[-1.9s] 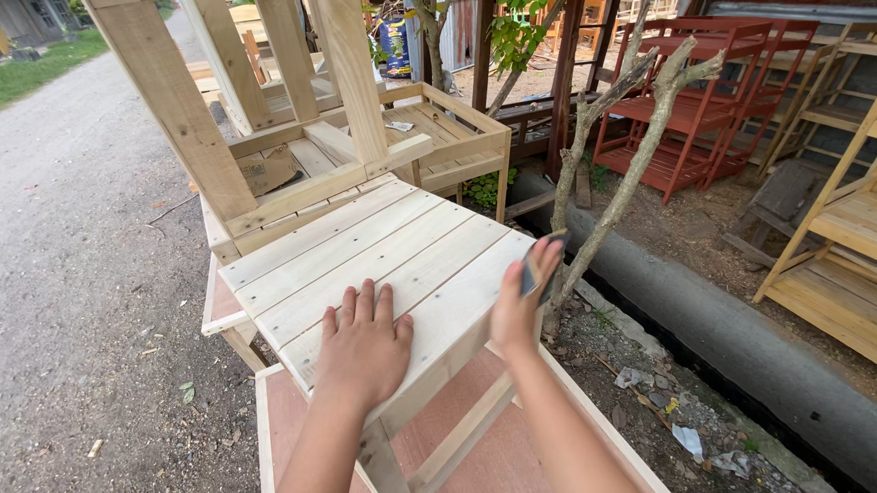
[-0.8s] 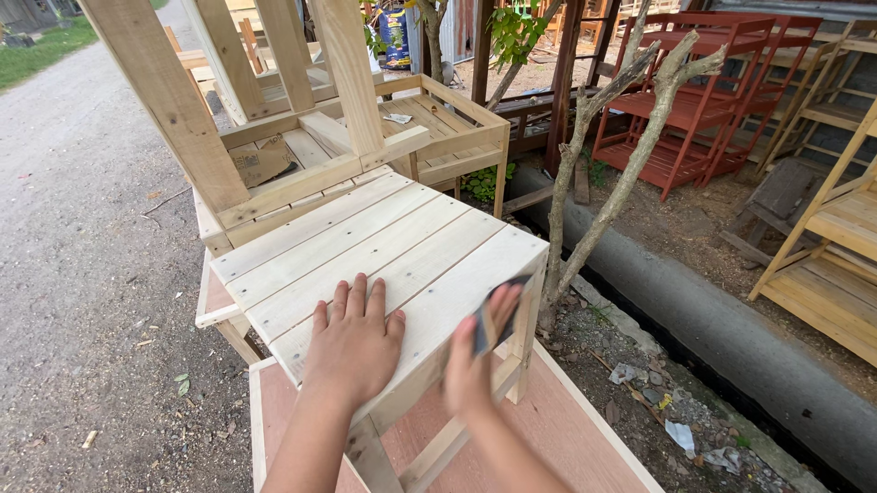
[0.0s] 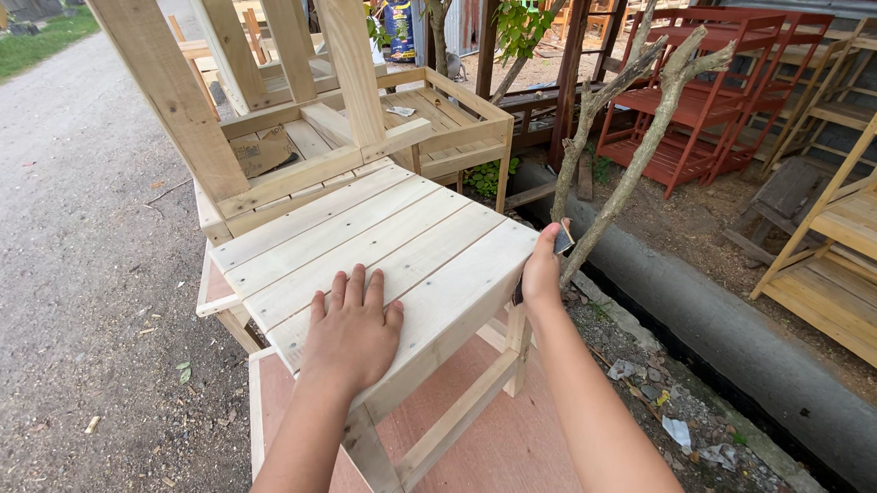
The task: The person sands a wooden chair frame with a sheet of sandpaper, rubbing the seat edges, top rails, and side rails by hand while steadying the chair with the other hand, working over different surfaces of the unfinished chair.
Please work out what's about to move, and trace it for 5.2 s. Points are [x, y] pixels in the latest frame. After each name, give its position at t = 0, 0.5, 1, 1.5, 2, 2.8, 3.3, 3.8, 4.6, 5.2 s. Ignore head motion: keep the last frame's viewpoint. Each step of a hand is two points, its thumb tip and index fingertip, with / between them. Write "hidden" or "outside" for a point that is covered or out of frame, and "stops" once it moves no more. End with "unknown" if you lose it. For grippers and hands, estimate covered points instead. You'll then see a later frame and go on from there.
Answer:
dark sandpaper sheet: [559, 244] [541, 261] [463, 330] [465, 330] [481, 287] [488, 297] [476, 311] [520, 271] [514, 244] [509, 325]
unfinished wooden chair with slatted seat: [381, 293] [382, 292] [383, 289] [389, 291] [363, 294] [370, 297] [364, 295] stops
left hand: [394, 302]/[372, 270] [395, 306]/[372, 273] [397, 304]/[382, 270] [412, 363]/[415, 283] [350, 398]/[367, 295] [369, 304]/[357, 274] [365, 302]/[352, 270] [364, 304]/[351, 272] [363, 297]/[352, 267] [363, 292]/[351, 265]
right hand: [554, 223]/[566, 217] [523, 245]/[557, 232] [427, 343]/[469, 298] [434, 347]/[470, 298] [430, 310]/[475, 268] [442, 316]/[493, 279] [429, 328]/[477, 293] [498, 285]/[527, 262] [510, 275]/[518, 241] [503, 281]/[507, 255]

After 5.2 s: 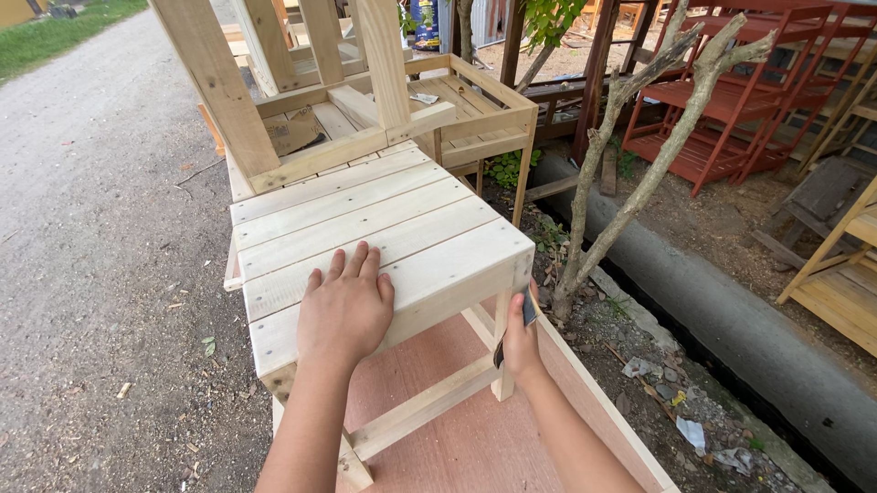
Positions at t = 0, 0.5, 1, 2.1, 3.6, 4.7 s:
dark sandpaper sheet: [523, 315] [536, 265] [535, 231] [520, 327] [550, 249] [469, 297]
right hand: [519, 271]/[524, 246] [525, 261]/[533, 232] [531, 256]/[535, 224] [523, 275]/[529, 256] [492, 257]/[539, 232] [429, 312]/[479, 273]

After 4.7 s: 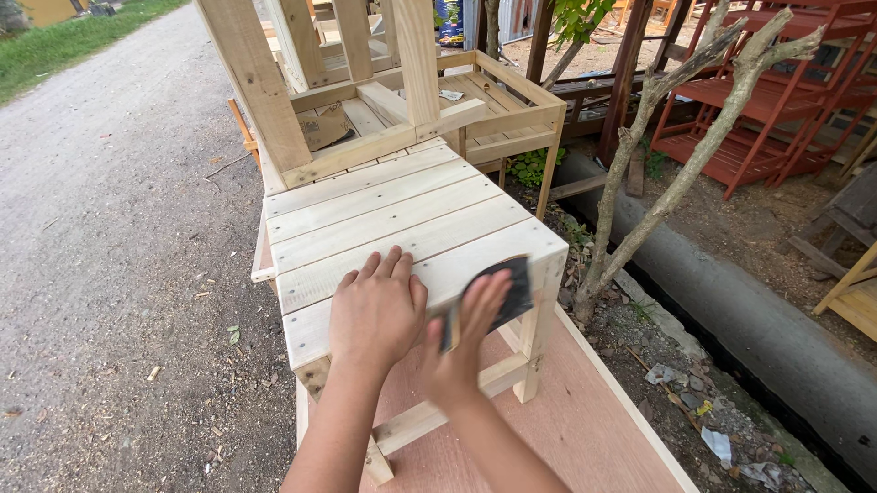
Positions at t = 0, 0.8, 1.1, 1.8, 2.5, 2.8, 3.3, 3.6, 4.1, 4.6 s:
dark sandpaper sheet: [491, 296] [570, 261] [560, 265] [512, 300] [538, 274] [507, 290] [505, 295] [557, 265] [553, 263] [568, 234]
left hand: [412, 279]/[401, 255] [411, 277]/[400, 257] [410, 279]/[399, 259] [410, 278]/[401, 264] [406, 281]/[398, 262] [404, 279]/[395, 262] [405, 279]/[394, 263] [407, 282]/[394, 267] [421, 296]/[405, 270] [420, 295]/[406, 271]
right hand: [450, 310]/[501, 273] [537, 261]/[582, 247] [501, 278]/[553, 253] [473, 305]/[524, 276] [489, 283]/[543, 254] [461, 302]/[512, 269] [458, 311]/[510, 275] [500, 273]/[553, 246] [490, 283]/[539, 254] [506, 269]/[551, 239]

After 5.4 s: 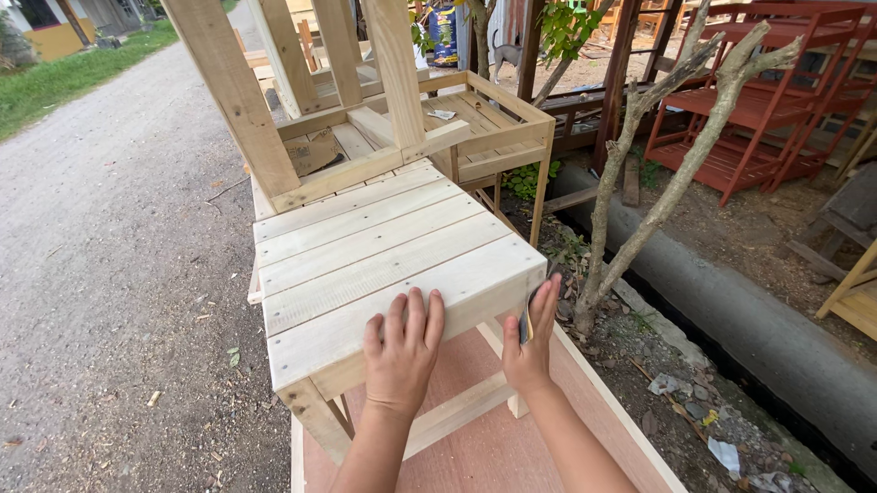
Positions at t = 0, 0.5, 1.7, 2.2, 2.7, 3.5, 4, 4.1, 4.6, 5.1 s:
dark sandpaper sheet: [532, 314] [550, 247] [454, 201] [440, 197] [440, 225] [452, 228] [459, 230] [456, 204] [500, 177] [493, 200]
unfinished wooden chair with slatted seat: [397, 293] [399, 302] [405, 310] [401, 315] [409, 319] stops
left hand: [424, 332]/[432, 291] [397, 312]/[410, 267] [381, 250]/[363, 196] [359, 255]/[350, 198] [368, 251]/[359, 199] [370, 249]/[363, 195] [393, 247]/[370, 189] [380, 226]/[372, 194] [384, 217]/[376, 200] [387, 223]/[375, 203]
right hand: [510, 308]/[550, 272] [498, 277]/[533, 229] [401, 244]/[416, 186] [420, 268]/[404, 204] [420, 252]/[393, 199] [434, 252]/[402, 200] [434, 270]/[412, 210] [407, 266]/[408, 203] [427, 211]/[459, 159] [429, 222]/[456, 172]

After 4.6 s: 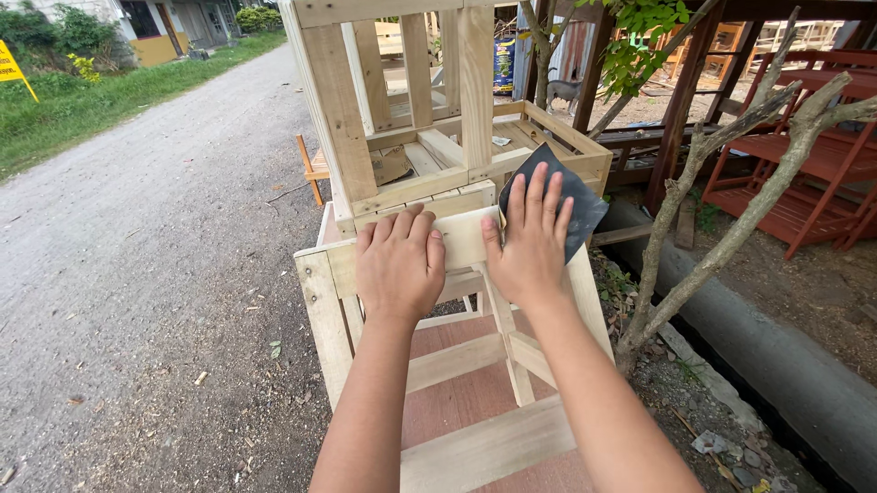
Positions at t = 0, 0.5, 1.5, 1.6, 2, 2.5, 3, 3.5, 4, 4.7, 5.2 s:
dark sandpaper sheet: [551, 205] [542, 227] [581, 243] [578, 206] [591, 223] [559, 224] [566, 230] [552, 241] [504, 254] [528, 248] [486, 265]
left hand: [435, 233]/[429, 216] [437, 238]/[427, 219] [436, 229]/[424, 228] [435, 229]/[422, 225] [437, 235]/[426, 231] [434, 244]/[430, 223] [433, 241]/[433, 220] [437, 242]/[436, 219] [442, 242]/[438, 217] [452, 246]/[446, 219] [452, 250]/[432, 201]
right hand: [475, 231]/[512, 184] [476, 242]/[508, 196] [525, 261]/[550, 212] [529, 247]/[555, 201] [537, 254]/[569, 206] [477, 264]/[505, 207] [480, 263]/[517, 207] [508, 272]/[530, 212] [484, 277]/[495, 227] [487, 281]/[517, 236] [467, 288]/[475, 244]

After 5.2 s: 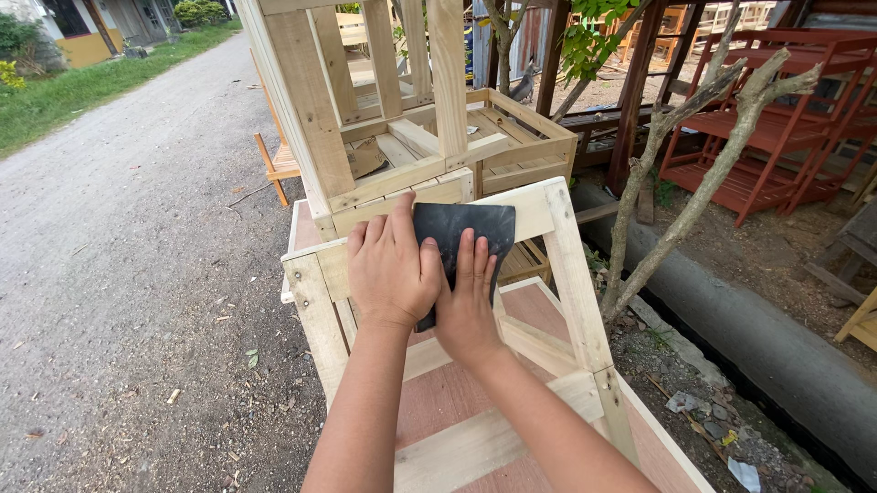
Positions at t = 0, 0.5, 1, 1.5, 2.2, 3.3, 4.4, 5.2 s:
dark sandpaper sheet: [463, 253] [500, 222] [455, 233] [477, 219] [403, 244] [416, 232] [429, 226] [514, 197]
unfinished wooden chair with slatted seat: [445, 326] [443, 324] [438, 326] [442, 324] [458, 327] [467, 322] [478, 324] [479, 319]
left hand: [429, 241]/[405, 193] [428, 243]/[395, 190] [421, 239]/[388, 187] [424, 241]/[391, 187] [318, 238]/[312, 222] [337, 240]/[335, 232] [346, 239]/[341, 230] [352, 234]/[341, 230]
right hand: [446, 278]/[451, 234] [462, 265]/[456, 224] [468, 267]/[435, 236] [460, 260]/[422, 230] [398, 272]/[373, 230] [393, 261]/[374, 228] [415, 257]/[387, 231] [484, 228]/[482, 188]

